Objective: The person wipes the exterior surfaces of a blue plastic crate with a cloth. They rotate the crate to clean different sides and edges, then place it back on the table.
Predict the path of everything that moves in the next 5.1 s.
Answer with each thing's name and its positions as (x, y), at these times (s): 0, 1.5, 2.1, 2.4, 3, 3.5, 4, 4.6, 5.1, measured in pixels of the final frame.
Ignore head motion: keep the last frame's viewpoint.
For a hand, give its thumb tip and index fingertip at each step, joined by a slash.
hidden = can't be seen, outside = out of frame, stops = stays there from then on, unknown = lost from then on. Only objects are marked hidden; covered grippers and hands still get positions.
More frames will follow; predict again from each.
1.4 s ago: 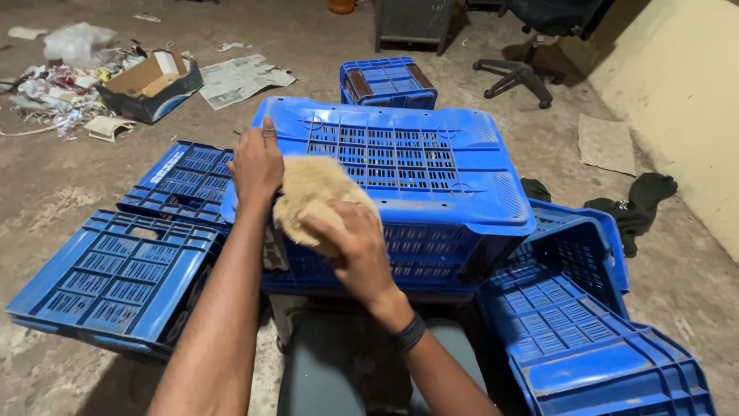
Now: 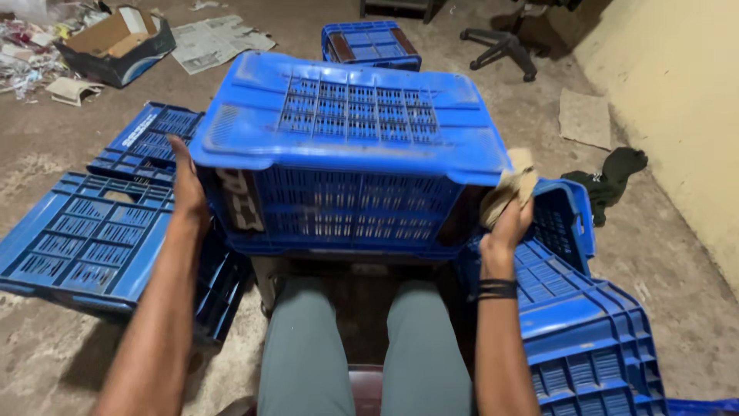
beige cloth: (510, 188) (531, 109) (475, 93) (478, 99) (473, 67) (510, 130) (387, 96) (443, 100) (306, 100)
left hand: (168, 136)/(229, 131) (341, 72)/(324, 62) (413, 143)/(389, 102) (380, 126)/(381, 101) (365, 116)/(371, 91) (372, 117)/(377, 95) (341, 50)/(367, 73) (239, 54)/(207, 55) (243, 88)/(213, 81)
right hand: (520, 183)/(525, 165) (527, 140)/(560, 103) (466, 109)/(471, 69) (472, 127)/(478, 91) (479, 88)/(488, 52) (512, 154)/(519, 129) (367, 127)/(365, 86) (456, 130)/(457, 90) (288, 144)/(259, 106)

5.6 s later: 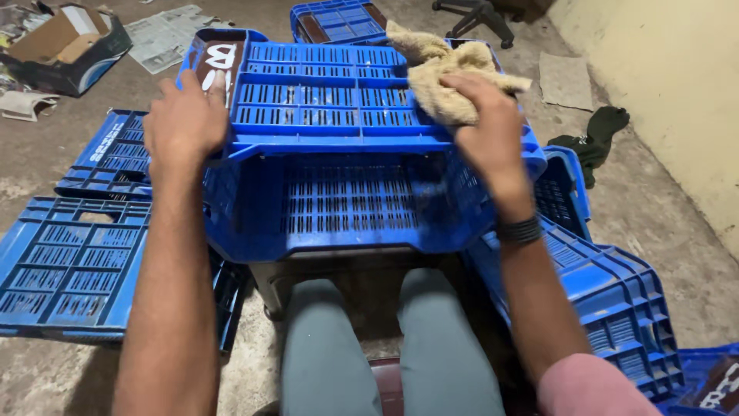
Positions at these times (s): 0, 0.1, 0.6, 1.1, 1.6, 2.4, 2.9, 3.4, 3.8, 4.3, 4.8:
blue plastic crate: (358, 143) (360, 142) (366, 143) (365, 144) (367, 141) (372, 139) (374, 144) (370, 142) (372, 142) (366, 141) (360, 152)
beige cloth: (450, 79) (419, 80) (348, 91) (273, 96) (470, 103) (228, 28) (217, 62) (415, 60) (381, 22) (323, 40) (439, 73)
left hand: (220, 83)/(188, 83) (218, 83)/(183, 76) (192, 69)/(176, 76) (185, 61)/(173, 78) (175, 47)/(177, 70) (100, 63)/(137, 38) (164, 48)/(188, 56) (206, 57)/(220, 84) (214, 51)/(212, 68) (202, 47)/(171, 40) (216, 82)/(187, 75)
right hand: (469, 122)/(447, 78) (416, 129)/(393, 77) (377, 151)/(348, 120) (261, 171)/(225, 128) (502, 165)/(471, 128) (230, 78)/(184, 49) (257, 132)/(198, 109) (457, 93)/(413, 69) (341, 58)/(341, 58) (372, 69)/(340, 56) (479, 128)/(441, 93)

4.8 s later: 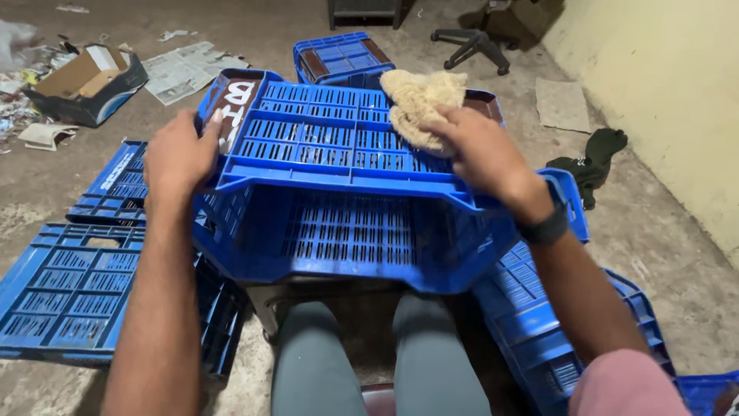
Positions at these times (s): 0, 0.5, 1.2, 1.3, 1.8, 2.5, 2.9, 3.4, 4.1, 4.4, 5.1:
blue plastic crate: (352, 179) (345, 175) (346, 166) (344, 166) (354, 166) (338, 164) (344, 163) (344, 165) (348, 165) stops
beige cloth: (423, 106) (388, 117) (264, 104) (267, 96) (217, 111) (359, 89) (271, 76) (362, 71) (200, 88) (212, 91) (205, 93)
left hand: (217, 118)/(191, 112) (184, 145)/(172, 151) (162, 87)/(174, 96) (122, 86)/(141, 89) (200, 103)/(192, 110) (249, 99)/(223, 81) (247, 97)/(243, 94) (258, 103)/(251, 97) (184, 73)/(198, 90) (179, 70)/(193, 77) (157, 74)/(170, 72)
right hand: (462, 156)/(425, 125) (415, 162)/(394, 115) (309, 137)/(278, 116) (302, 115)/(283, 90) (265, 169)/(229, 146) (352, 125)/(340, 86) (291, 96)/(277, 79) (381, 85)/(364, 62) (242, 156)/(214, 138) (254, 155)/(210, 139) (239, 151)/(223, 139)

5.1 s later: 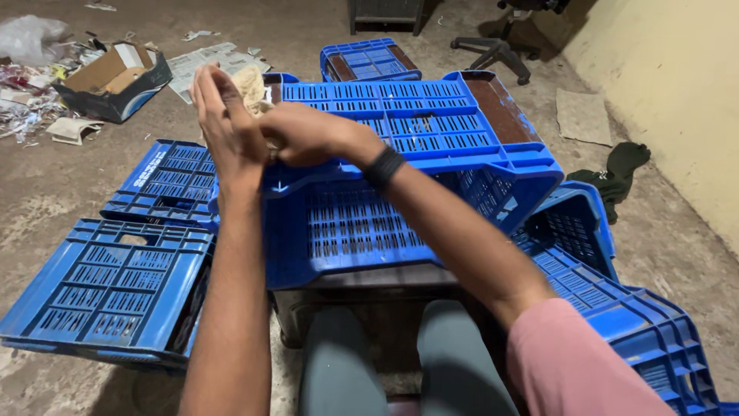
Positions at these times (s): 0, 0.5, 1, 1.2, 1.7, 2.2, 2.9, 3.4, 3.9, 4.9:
blue plastic crate: (390, 171) (381, 172) (377, 173) (375, 174) (376, 173) (381, 175) (383, 176) (380, 174) stops
beige cloth: (252, 95) (494, 135) (496, 124) (455, 97) (484, 118) (437, 78) (342, 120) (442, 115) (347, 130) (431, 128)
left hand: (216, 76)/(221, 73) (318, 125)/(303, 123) (319, 139)/(312, 114) (319, 142)/(313, 122) (312, 141)/(309, 127) (315, 143)/(313, 130) (278, 87)/(268, 81) (274, 90)/(262, 83) (276, 95)/(282, 94) (202, 80)/(217, 101)
right hand: (281, 154)/(265, 142) (530, 186)/(502, 153) (536, 174)/(516, 133) (498, 116)/(476, 86) (546, 161)/(514, 129) (472, 80)/(467, 63) (356, 156)/(327, 143) (463, 169)/(441, 129) (372, 196)/(337, 163) (454, 190)/(429, 144)

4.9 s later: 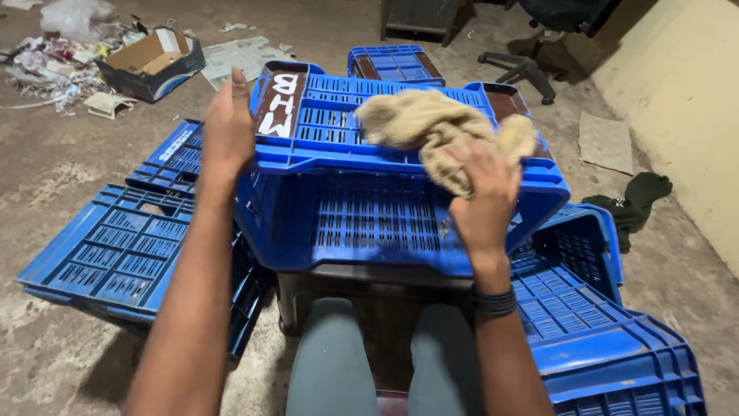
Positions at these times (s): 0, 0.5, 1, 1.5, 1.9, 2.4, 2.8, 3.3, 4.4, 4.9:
beige cloth: (445, 132) (273, 95) (277, 81) (463, 102) (337, 79) (461, 90) (401, 83) (405, 112) (356, 84) (443, 77)
left hand: (237, 66)/(247, 88) (209, 82)/(262, 74) (240, 83)/(232, 73) (275, 88)/(246, 77) (250, 81)/(245, 70) (267, 83)/(250, 86) (294, 111)/(286, 87) (300, 125)/(303, 97) (331, 95)/(316, 72) (340, 101)/(320, 76)
right hand: (461, 194)/(441, 146) (265, 134)/(228, 101) (283, 130)/(242, 102) (483, 129)/(478, 100) (315, 116)/(295, 89) (483, 107)/(471, 86) (392, 125)/(372, 97) (447, 176)/(414, 143) (374, 112)/(346, 80) (448, 90)/(425, 70)

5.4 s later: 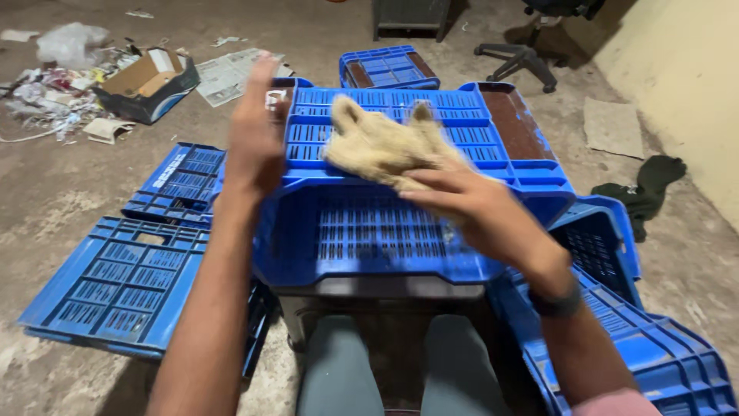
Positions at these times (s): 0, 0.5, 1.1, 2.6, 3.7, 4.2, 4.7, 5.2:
blue plastic crate: (398, 183) (386, 179) (399, 205) (378, 191) (381, 190) (375, 187) (384, 193) (394, 186)
beige cloth: (393, 147) (558, 223) (629, 208) (546, 177) (509, 110) (555, 163) (448, 167) (391, 144)
left hand: (288, 92)/(269, 56) (238, 233)/(256, 217) (125, 121)/(210, 133) (459, 193)/(428, 143) (437, 168)/(424, 136) (434, 155)/(420, 140) (386, 105)/(386, 114) (291, 112)/(260, 102)
right hand: (434, 212)/(405, 195) (533, 228)/(527, 216) (601, 169)/(581, 166) (544, 179)/(526, 143) (524, 110)/(511, 93) (552, 183)/(562, 151) (453, 194)/(440, 149) (393, 163)/(385, 134)

